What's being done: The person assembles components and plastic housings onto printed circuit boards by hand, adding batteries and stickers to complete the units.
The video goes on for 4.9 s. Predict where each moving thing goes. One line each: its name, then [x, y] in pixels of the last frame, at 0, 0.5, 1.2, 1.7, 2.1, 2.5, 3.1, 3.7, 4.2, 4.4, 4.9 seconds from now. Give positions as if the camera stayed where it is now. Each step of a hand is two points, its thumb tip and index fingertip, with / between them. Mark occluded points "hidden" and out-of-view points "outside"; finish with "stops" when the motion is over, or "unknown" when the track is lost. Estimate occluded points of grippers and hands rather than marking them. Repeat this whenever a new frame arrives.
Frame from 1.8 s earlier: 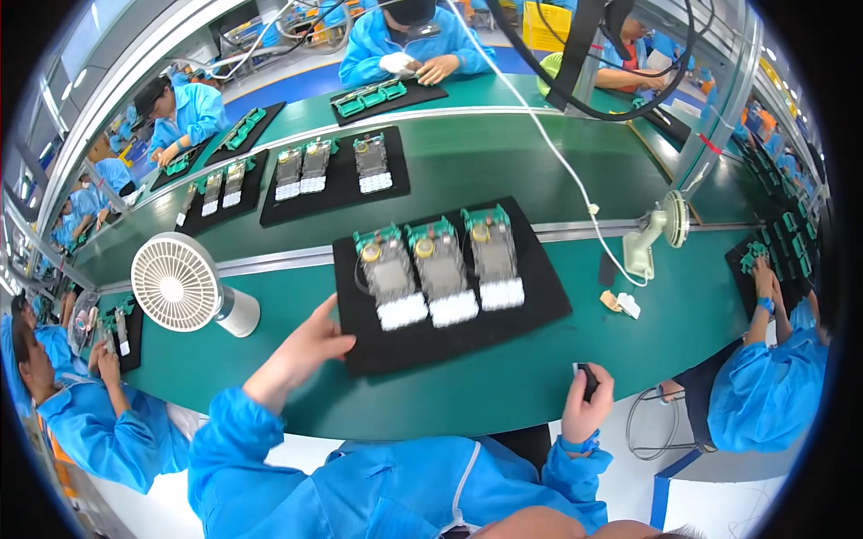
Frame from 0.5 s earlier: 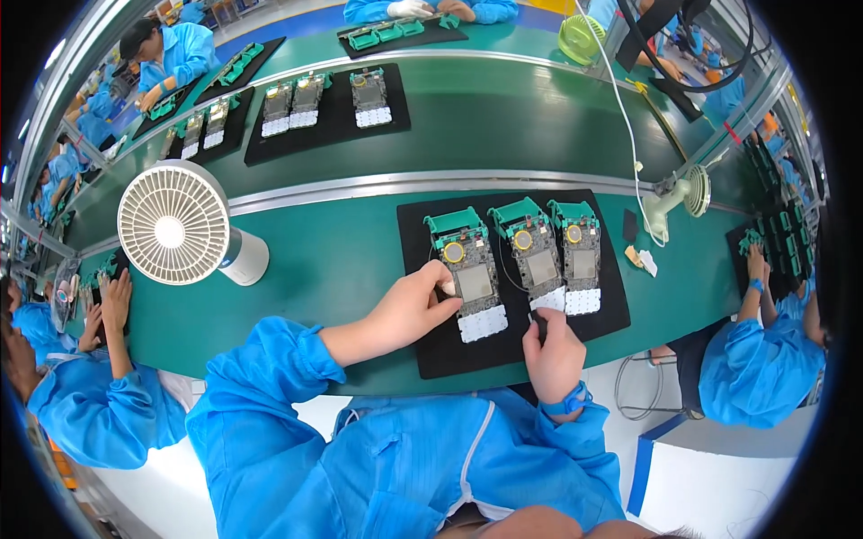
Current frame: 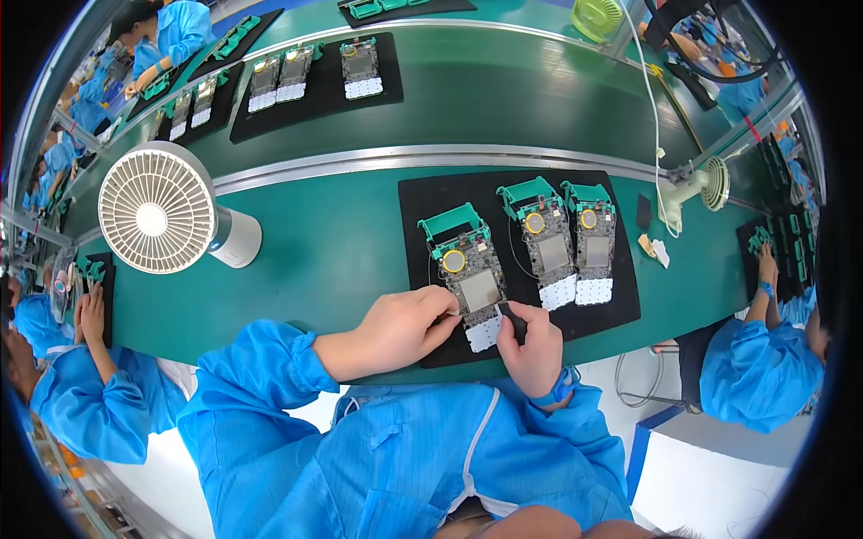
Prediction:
circuit board with green housing: [471, 279] [473, 267] [499, 266] [533, 270] [543, 286] [547, 285] [547, 283] [556, 283] stops
small black tool with white tip: [512, 321] [507, 310] [542, 303] [572, 355] [568, 358] [573, 357] [575, 355] [568, 223] [563, 217] [570, 235] [574, 238]
left hand: [454, 324]/[450, 312] [458, 316]/[452, 307] [497, 324]/[492, 289] [504, 259]/[533, 205] [512, 258]/[546, 226] [515, 258]/[549, 225] [506, 251]/[545, 222] [523, 250]/[551, 217] [526, 249]/[550, 216] [528, 247]/[547, 214] [543, 251]/[562, 220]
right hand: [501, 323]/[513, 305] [499, 312]/[509, 298] [535, 326]/[538, 308] [553, 346]/[565, 341] [547, 359]/[562, 345] [549, 360]/[565, 346] [555, 361]/[566, 348] [564, 256]/[559, 245] [564, 255]/[562, 240] [563, 250]/[560, 225] [570, 246]/[572, 216]

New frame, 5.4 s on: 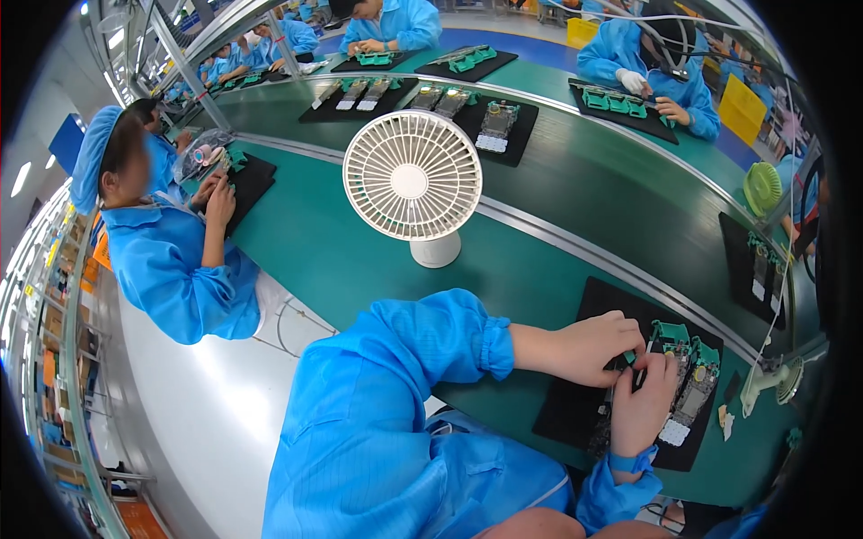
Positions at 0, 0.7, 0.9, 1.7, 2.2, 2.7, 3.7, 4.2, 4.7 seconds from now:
circuit board with green housing: [608, 402] [612, 403] [614, 404] [614, 406] [613, 403] [612, 401] [610, 404] [616, 398] [622, 381]
small black tool with white tip: [639, 379] [653, 361] [652, 368] [644, 372] [658, 373] [659, 369] [649, 368] [660, 404] [682, 419]
left hand: [615, 379]/[634, 357] [617, 378]/[634, 356] [618, 379]/[636, 357] [617, 381]/[634, 357] [603, 363]/[635, 357] [606, 369]/[633, 357] [605, 372]/[631, 360] [616, 379]/[631, 361] [598, 386]/[604, 357]
right hand: [630, 376]/[644, 368] [640, 375]/[643, 370] [647, 383]/[653, 357] [647, 373]/[647, 358] [658, 379]/[664, 360] [637, 390]/[641, 377] [633, 381]/[641, 384] [647, 393]/[658, 395] [669, 413]/[678, 415]

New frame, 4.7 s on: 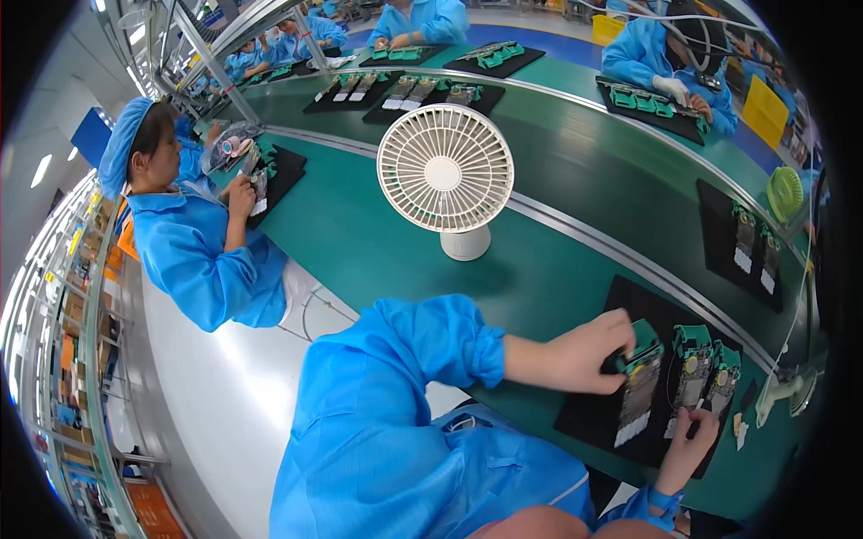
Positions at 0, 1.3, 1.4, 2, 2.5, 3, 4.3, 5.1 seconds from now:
circuit board with green housing: [639, 380] [610, 406] [609, 406] [611, 408] stops
small black tool with white tip: [696, 423] [614, 431] [614, 431] [619, 419] [619, 417] hidden [620, 420] [621, 422]
left hand: [616, 383]/[623, 355] [579, 422]/[630, 391] [579, 422]/[630, 391] [580, 423]/[628, 391] stops
right hand: [684, 415]/[692, 419] [599, 436]/[613, 426] stops

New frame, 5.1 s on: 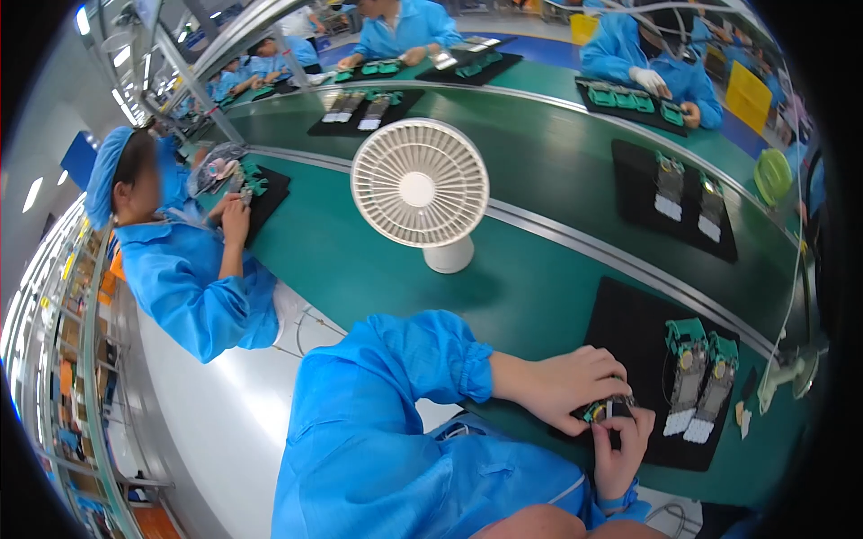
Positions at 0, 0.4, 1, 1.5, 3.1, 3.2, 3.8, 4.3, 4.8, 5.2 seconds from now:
circuit board with green housing: [607, 408] [609, 393] [614, 390] [609, 394] [610, 391] [611, 392] [610, 393] [613, 400] [613, 394] [622, 395]
small black tool with white tip: [616, 415] [616, 406] [616, 403] [615, 403] [616, 403] [616, 404] [613, 404] [628, 409] [603, 431] [609, 431]
left hand: [578, 425]/[623, 392] [580, 410]/[620, 374] [576, 415]/[602, 404] [572, 414]/[574, 416] stops

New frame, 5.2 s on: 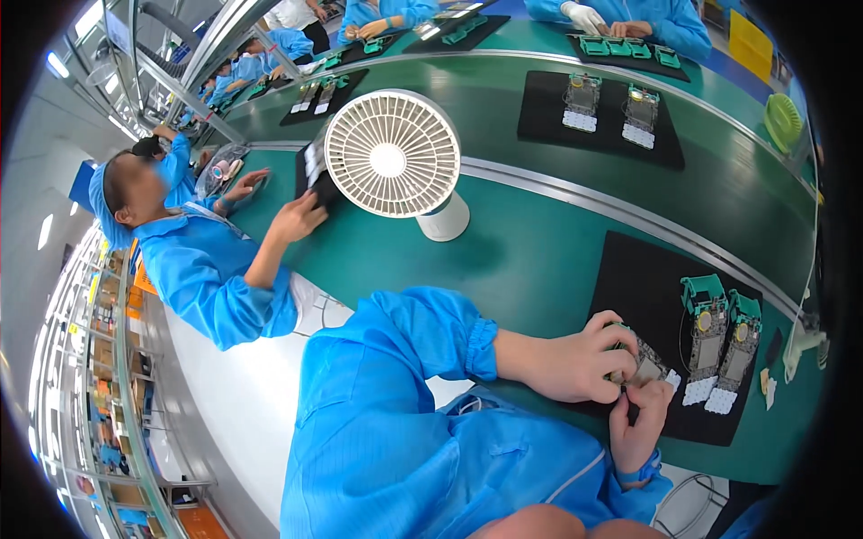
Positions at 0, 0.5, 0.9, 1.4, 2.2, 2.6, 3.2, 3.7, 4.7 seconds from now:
small black tool with white tip: [630, 403] [630, 405] [624, 408] [620, 408] [628, 406] [636, 411] [630, 409] [631, 412] [654, 407]
left hand: [605, 396]/[595, 390] [604, 394]/[592, 388] [597, 391]/[592, 390] [589, 394]/[585, 392] [602, 392]/[602, 386] [605, 394]/[605, 384] [599, 393]/[603, 384] [592, 391]/[609, 390] [610, 396]/[619, 392]
right hand: [624, 400]/[630, 391] [621, 401]/[631, 392] [618, 400]/[629, 390] [610, 402]/[622, 394] [617, 402]/[627, 394] [626, 407]/[636, 397] [620, 404]/[634, 395] [622, 406]/[636, 395] [647, 405]/[653, 393]

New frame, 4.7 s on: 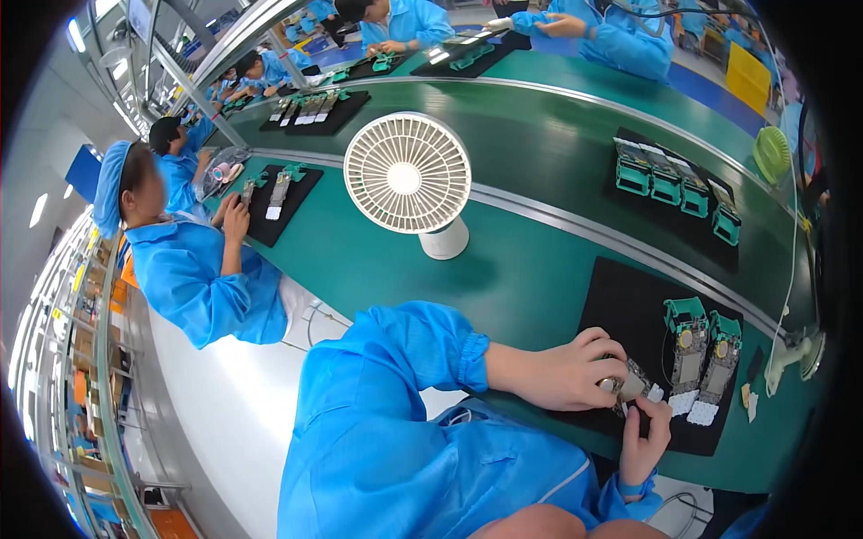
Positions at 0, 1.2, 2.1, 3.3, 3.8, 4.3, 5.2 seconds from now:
circuit board with green housing: [626, 381] [621, 386] [623, 367] [620, 371] [620, 365] [621, 361] [614, 370]
small black tool with white tip: [639, 418] [661, 406] [639, 429] [649, 424] [624, 388] [614, 388] [612, 399]
left hand: [598, 407]/[606, 403] [590, 386]/[647, 350] [603, 375]/[601, 374] [605, 383]/[618, 373] stops
right hand: [632, 416]/[639, 404] [661, 409]/[672, 386] [634, 428]/[642, 407] [647, 425]/[659, 404] [615, 388]/[627, 369] [610, 384]/[619, 372] [615, 417]/[615, 402]

